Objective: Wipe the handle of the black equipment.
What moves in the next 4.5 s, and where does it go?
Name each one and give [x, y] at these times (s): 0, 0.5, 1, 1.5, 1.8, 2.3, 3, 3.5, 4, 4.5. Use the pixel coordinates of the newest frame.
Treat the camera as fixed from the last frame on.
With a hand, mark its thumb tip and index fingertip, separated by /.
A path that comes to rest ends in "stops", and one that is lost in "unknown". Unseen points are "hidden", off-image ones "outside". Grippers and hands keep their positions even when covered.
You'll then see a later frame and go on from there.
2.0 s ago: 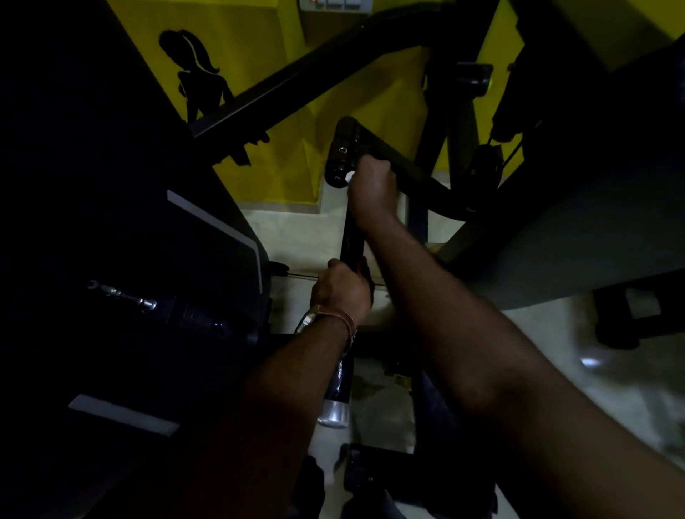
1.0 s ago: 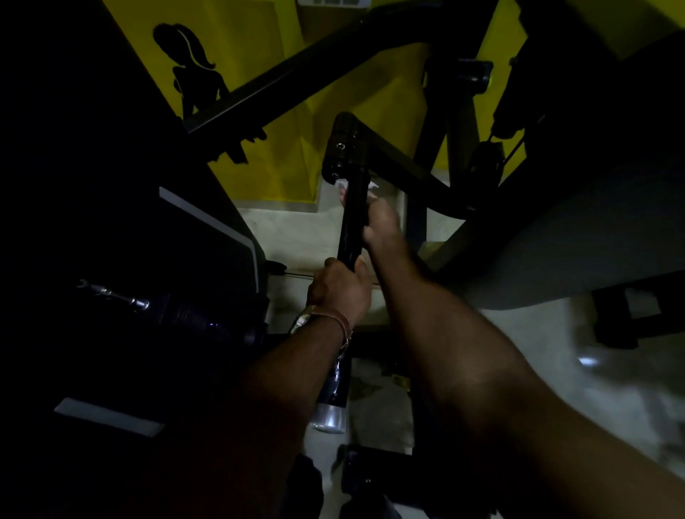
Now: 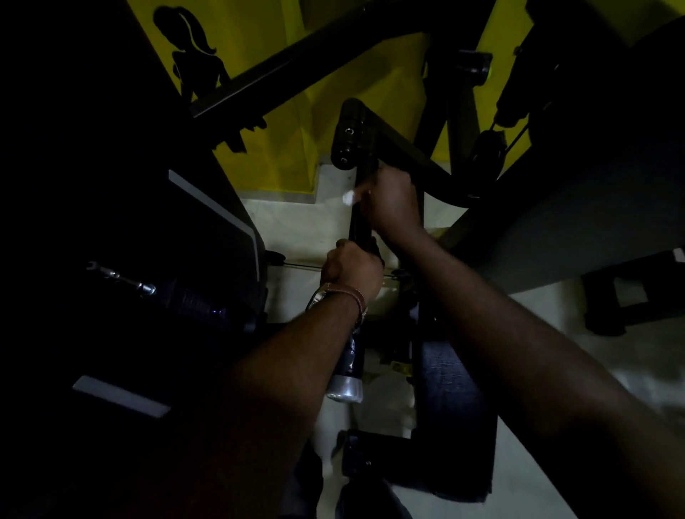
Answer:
crumpled white tissue: [350, 198] [383, 179] [382, 171] [352, 166] [354, 181] [354, 205] [373, 246] [367, 273] [365, 286] [341, 305]
left hand: [369, 243]/[350, 252] [370, 236]/[351, 252] [371, 236]/[353, 253] [353, 253]/[346, 253] [369, 249]/[350, 253] [370, 268]/[348, 268] [363, 308]/[365, 337] [358, 318]/[368, 344] [340, 345]/[356, 346] [336, 356]/[351, 358]
right hand: [358, 197]/[361, 202] [373, 184]/[367, 192] [376, 174]/[365, 178] [364, 167]/[362, 172] [356, 182]/[361, 185] [359, 206]/[360, 206] [369, 251]/[362, 250] [366, 277]/[363, 275] [359, 323]/[347, 304] [354, 315]/[344, 293]

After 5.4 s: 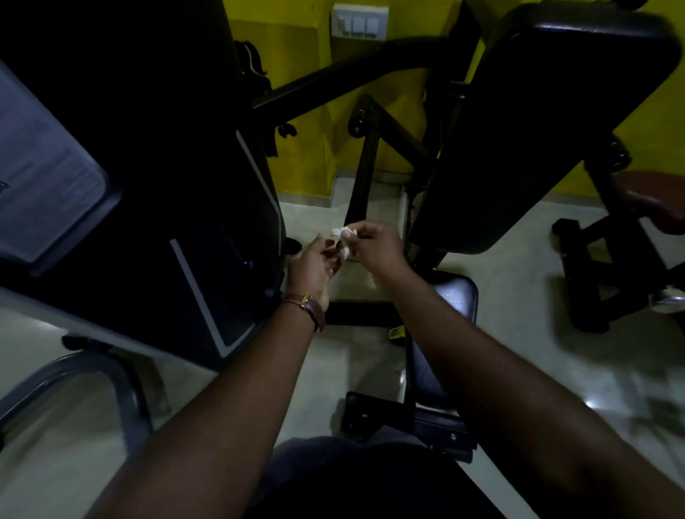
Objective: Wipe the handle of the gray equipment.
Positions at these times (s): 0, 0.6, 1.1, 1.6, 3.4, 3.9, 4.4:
crumpled white tissue: [342, 237] [225, 330] [142, 442] outside outside outside outside
left hand: [331, 238]/[339, 241] [221, 303]/[234, 311] [139, 464]/[133, 452] outside outside outside outside
right hand: [343, 236]/[342, 235] [224, 331]/[229, 320] [147, 449]/[132, 430] outside outside unknown

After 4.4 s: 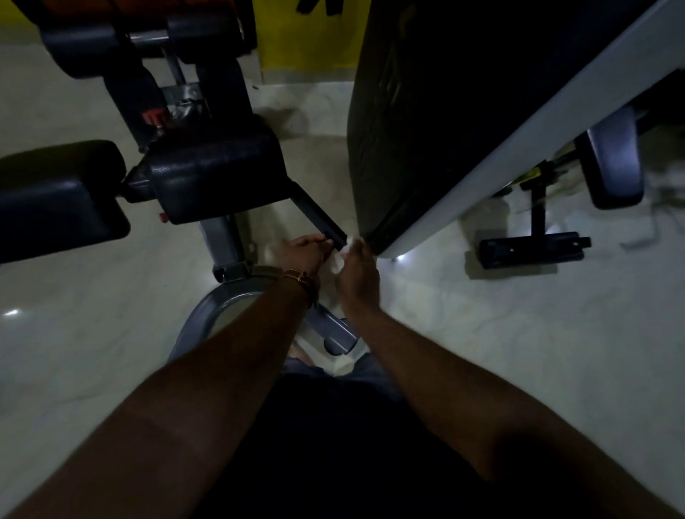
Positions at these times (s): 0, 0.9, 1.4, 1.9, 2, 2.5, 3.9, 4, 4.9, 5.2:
crumpled white tissue: [345, 251] [333, 231] [331, 238] [325, 230] [317, 225] [344, 233] [314, 222] [308, 212] [330, 216] [297, 191]
left hand: [331, 246]/[327, 240] [338, 256]/[329, 245] [342, 260]/[338, 250] [334, 271]/[335, 255] [333, 268]/[337, 253] [346, 255]/[340, 255] [340, 262]/[337, 258] [343, 260]/[338, 257] stops
right hand: [349, 257]/[357, 245] [335, 222]/[334, 233] [335, 233]/[338, 227] [327, 233]/[326, 224] [319, 227]/[319, 219] [333, 232]/[320, 237] [322, 217]/[315, 220] [316, 206]/[312, 208] [317, 213]/[310, 216] [307, 196]/[302, 197]

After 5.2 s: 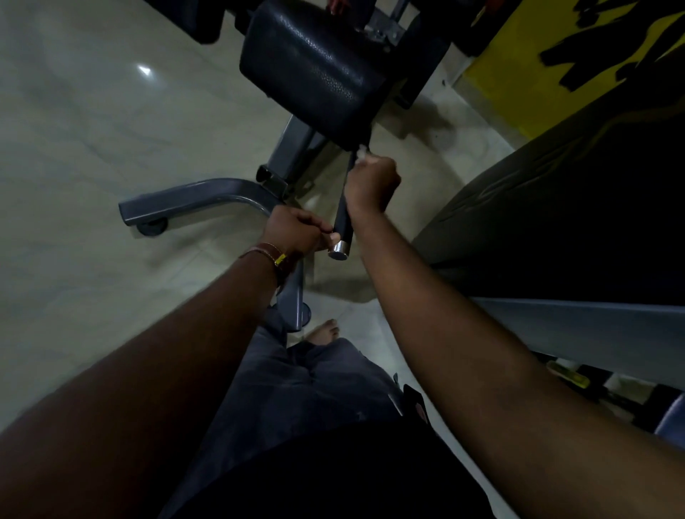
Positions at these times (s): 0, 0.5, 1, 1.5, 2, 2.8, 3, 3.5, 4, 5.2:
crumpled white tissue: [362, 154] [344, 176] [367, 191] [368, 177] [346, 199] [330, 233] [362, 170] [339, 234] [337, 191] [329, 244]
left hand: [332, 242]/[327, 234] [327, 242]/[330, 234] [334, 241]/[330, 235] [334, 240]/[328, 236] [332, 242]/[331, 235] [322, 245]/[330, 238] [326, 243]/[329, 237] [328, 244]/[330, 239] [331, 249]/[330, 239] [333, 258]/[333, 249]
right hand: [363, 166]/[361, 164] [356, 174]/[354, 172] [362, 180]/[350, 173] [363, 180]/[355, 182] [352, 205]/[350, 199] [334, 231]/[333, 228] [364, 172]/[361, 165] [347, 227]/[338, 229] [339, 199]/[336, 185] [334, 239]/[331, 241]

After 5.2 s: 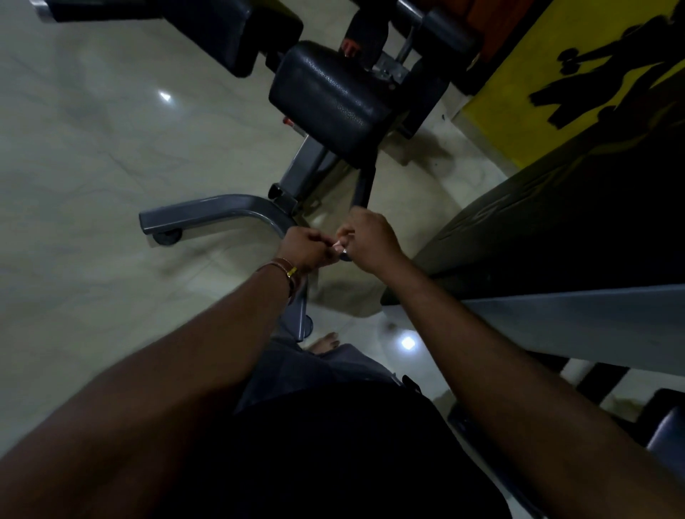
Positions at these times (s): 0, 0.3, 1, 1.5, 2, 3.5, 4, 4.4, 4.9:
crumpled white tissue: [338, 245] [343, 208] [104, 62] outside outside outside outside outside outside
left hand: [342, 257]/[342, 250] [334, 215]/[334, 213] [78, 70]/[86, 63] outside outside outside/[42, 0] [31, 2]/outside [41, 1]/[60, 7] outside
right hand: [343, 241]/[341, 242] [339, 195]/[332, 197] [108, 50]/[105, 54] outside outside outside unknown

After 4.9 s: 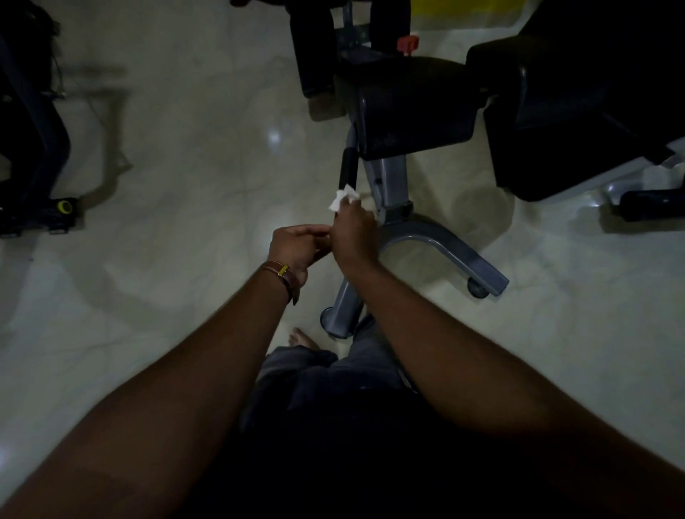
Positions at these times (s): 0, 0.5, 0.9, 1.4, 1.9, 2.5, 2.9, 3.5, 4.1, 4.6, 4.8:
crumpled white tissue: [344, 198] [353, 239] [338, 202] [344, 187] [360, 182] [336, 179] [337, 153] [348, 186] [356, 163] [349, 159] [351, 169]
left hand: [329, 245]/[330, 233] [335, 241]/[333, 233] [323, 249]/[333, 235] [338, 229]/[338, 225] [343, 223]/[337, 221] [335, 233]/[343, 221] [344, 223]/[339, 217] [332, 244]/[335, 222] [337, 240]/[334, 222] stops
right hand: [347, 214]/[346, 207] [346, 222]/[335, 214] [341, 217]/[339, 207] [350, 197]/[348, 185] [358, 179]/[344, 178] [345, 193]/[337, 176] [336, 172]/[333, 168] [351, 198]/[348, 187] [357, 174]/[351, 173] [354, 176]/[353, 163] [353, 179]/[350, 170]

